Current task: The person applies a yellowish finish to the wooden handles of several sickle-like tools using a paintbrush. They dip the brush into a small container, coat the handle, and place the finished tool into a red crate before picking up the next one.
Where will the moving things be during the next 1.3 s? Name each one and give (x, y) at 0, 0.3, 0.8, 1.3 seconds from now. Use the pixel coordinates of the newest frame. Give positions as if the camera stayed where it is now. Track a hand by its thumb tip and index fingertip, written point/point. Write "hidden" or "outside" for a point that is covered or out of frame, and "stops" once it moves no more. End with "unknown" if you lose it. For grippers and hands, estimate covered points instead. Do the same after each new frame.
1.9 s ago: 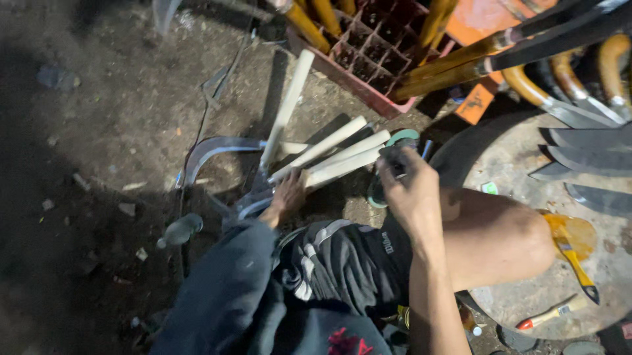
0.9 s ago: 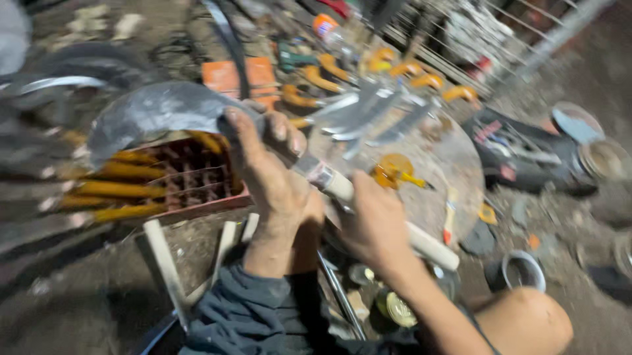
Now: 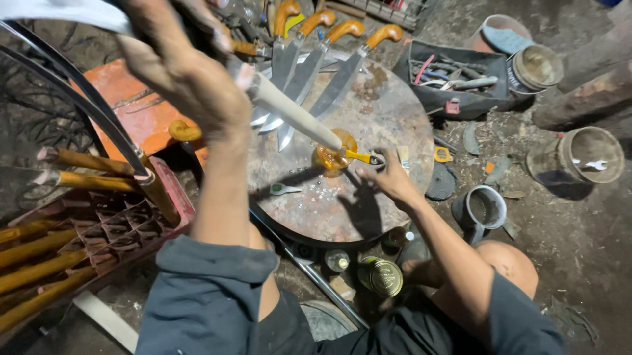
curved sickle with pale wooden handle: (202, 49) (239, 57) (257, 63) (251, 57)
yellow-handled paintbrush: (361, 158) (355, 147) (352, 156) (362, 151)
left hand: (135, 11)/(175, 2) (220, 27)/(259, 45) (251, 35)/(278, 50) (226, 27)/(255, 43)
right hand: (360, 173)/(374, 155) (360, 147)/(363, 143) (356, 155)/(362, 155) (381, 150)/(381, 150)

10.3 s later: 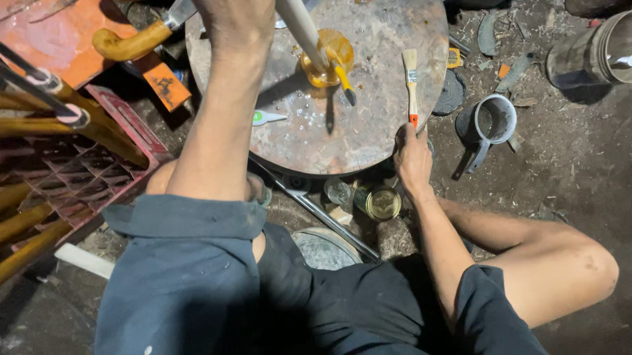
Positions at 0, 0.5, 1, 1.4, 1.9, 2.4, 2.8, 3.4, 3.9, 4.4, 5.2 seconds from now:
yellow-handled paintbrush: (342, 75) (342, 75) (342, 75) (342, 75) (342, 75) (342, 75) (328, 68) (338, 62) stops
right hand: (400, 143)/(408, 121) (346, 197)/(355, 183) (344, 195)/(347, 188) (344, 190)/(346, 184) (398, 221)/(396, 180) (425, 129)/(392, 57) (337, 96)/(334, 66) (341, 60)/(344, 56) (338, 59)/(341, 55) (341, 56)/(344, 55) (347, 53)/(350, 51)

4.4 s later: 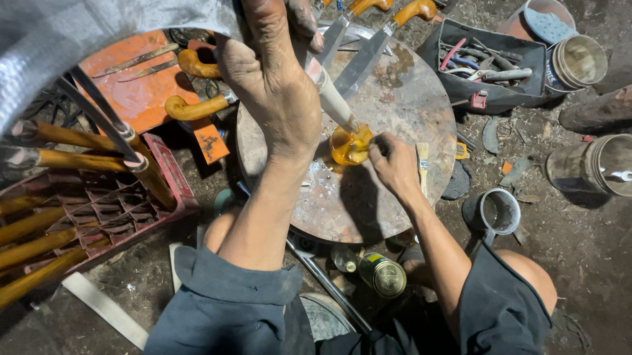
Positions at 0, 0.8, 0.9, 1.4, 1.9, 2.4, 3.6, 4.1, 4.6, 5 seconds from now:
curved sickle with pale wooden handle: (272, 37) (272, 44) (274, 45) (274, 46) (270, 48) (292, 50) (289, 41) (292, 40) (298, 37) (305, 43)
yellow-handled paintbrush: (367, 148) (369, 148) (369, 150) (369, 149) (365, 148) (375, 146) (383, 132) (375, 142) (377, 141) (387, 122)
left hand: (262, 11)/(292, 54) (257, 23)/(284, 62) (258, 25)/(282, 60) (250, 10)/(283, 49) (255, 18)/(288, 51) (282, 19)/(320, 46) outside/(297, 25) outside/(291, 26) outside/(312, 23) outside/(320, 24)
right hand: (372, 148)/(374, 146) (378, 147)/(379, 144) (376, 150)/(378, 147) (376, 147)/(376, 146) (373, 152)/(378, 139) (381, 145)/(385, 142) (410, 140)/(405, 137) (394, 147)/(393, 142) (396, 146)/(399, 137) (419, 136)/(408, 134)

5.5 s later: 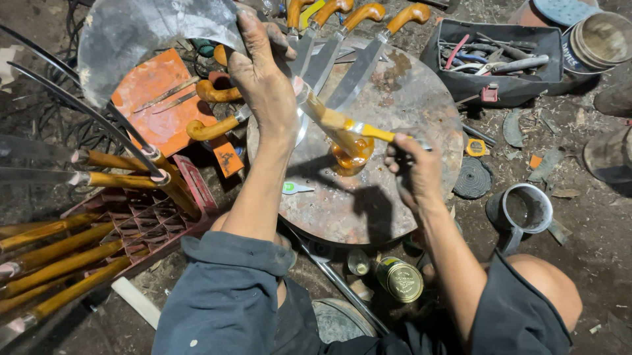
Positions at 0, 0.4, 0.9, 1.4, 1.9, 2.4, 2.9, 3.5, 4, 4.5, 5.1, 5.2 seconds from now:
curved sickle with pale wooden handle: (267, 57) (268, 59) (268, 60) (278, 63) (276, 62) (274, 61) (275, 66) (275, 63) (282, 64) stops
yellow-handled paintbrush: (373, 131) (370, 131) (371, 142) (375, 145) (376, 145) (378, 140) (376, 148) (367, 146) (386, 127) (390, 142) (381, 119) (385, 117)
left hand: (245, 21)/(282, 44) (246, 21)/(283, 43) (242, 20)/(279, 34) (272, 12)/(280, 37) (270, 14)/(278, 47) (267, 20)/(278, 46) (268, 23)/(274, 27) (268, 28)/(278, 42) (280, 23)/(290, 46) (286, 24)/(270, 9) (288, 23)/(299, 48) (286, 24)/(298, 45)
right hand: (398, 134)/(396, 133) (391, 135)/(392, 134) (389, 143)/(391, 141) (382, 147)/(386, 145) (386, 146)/(389, 144) (401, 143)/(400, 143) (385, 149)/(387, 147) (371, 150)/(377, 146) (415, 134)/(410, 133) (408, 142)/(408, 142) (412, 128)/(405, 129) (421, 126)/(411, 127)

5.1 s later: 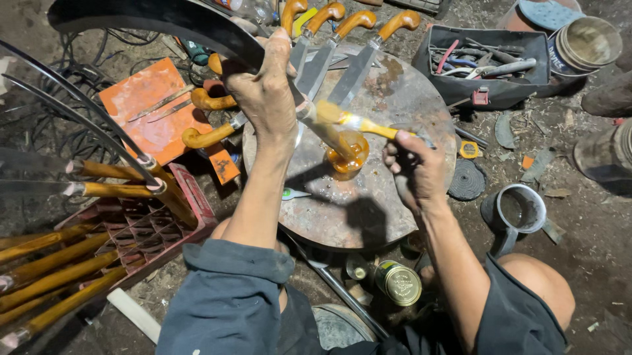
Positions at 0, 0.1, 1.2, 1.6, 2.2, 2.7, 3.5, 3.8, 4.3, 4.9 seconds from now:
curved sickle with pale wooden handle: (278, 77) (279, 78) (271, 75) (272, 74) (254, 77) (256, 79) (252, 77) (251, 73) (249, 75) (258, 79)
yellow-handled paintbrush: (373, 126) (377, 124) (368, 130) (380, 147) (379, 148) (363, 153) (373, 138) (374, 155) (362, 155) (368, 127)
left hand: (279, 36)/(291, 60) (277, 37)/(289, 57) (274, 32)/(283, 55) (267, 34)/(271, 49) (225, 36)/(244, 54) (224, 33)/(254, 58) (215, 19)/(244, 42) (214, 19)/(241, 45) (220, 28)/(241, 27) (231, 25)/(253, 47)
right hand: (404, 135)/(397, 136) (412, 133)/(402, 134) (398, 140)/(394, 139) (397, 146)/(397, 146) (390, 151)/(393, 151) (366, 160)/(369, 156) (399, 143)/(396, 145) (388, 154)/(389, 157) (368, 156)/(372, 153) (399, 135)/(390, 134)

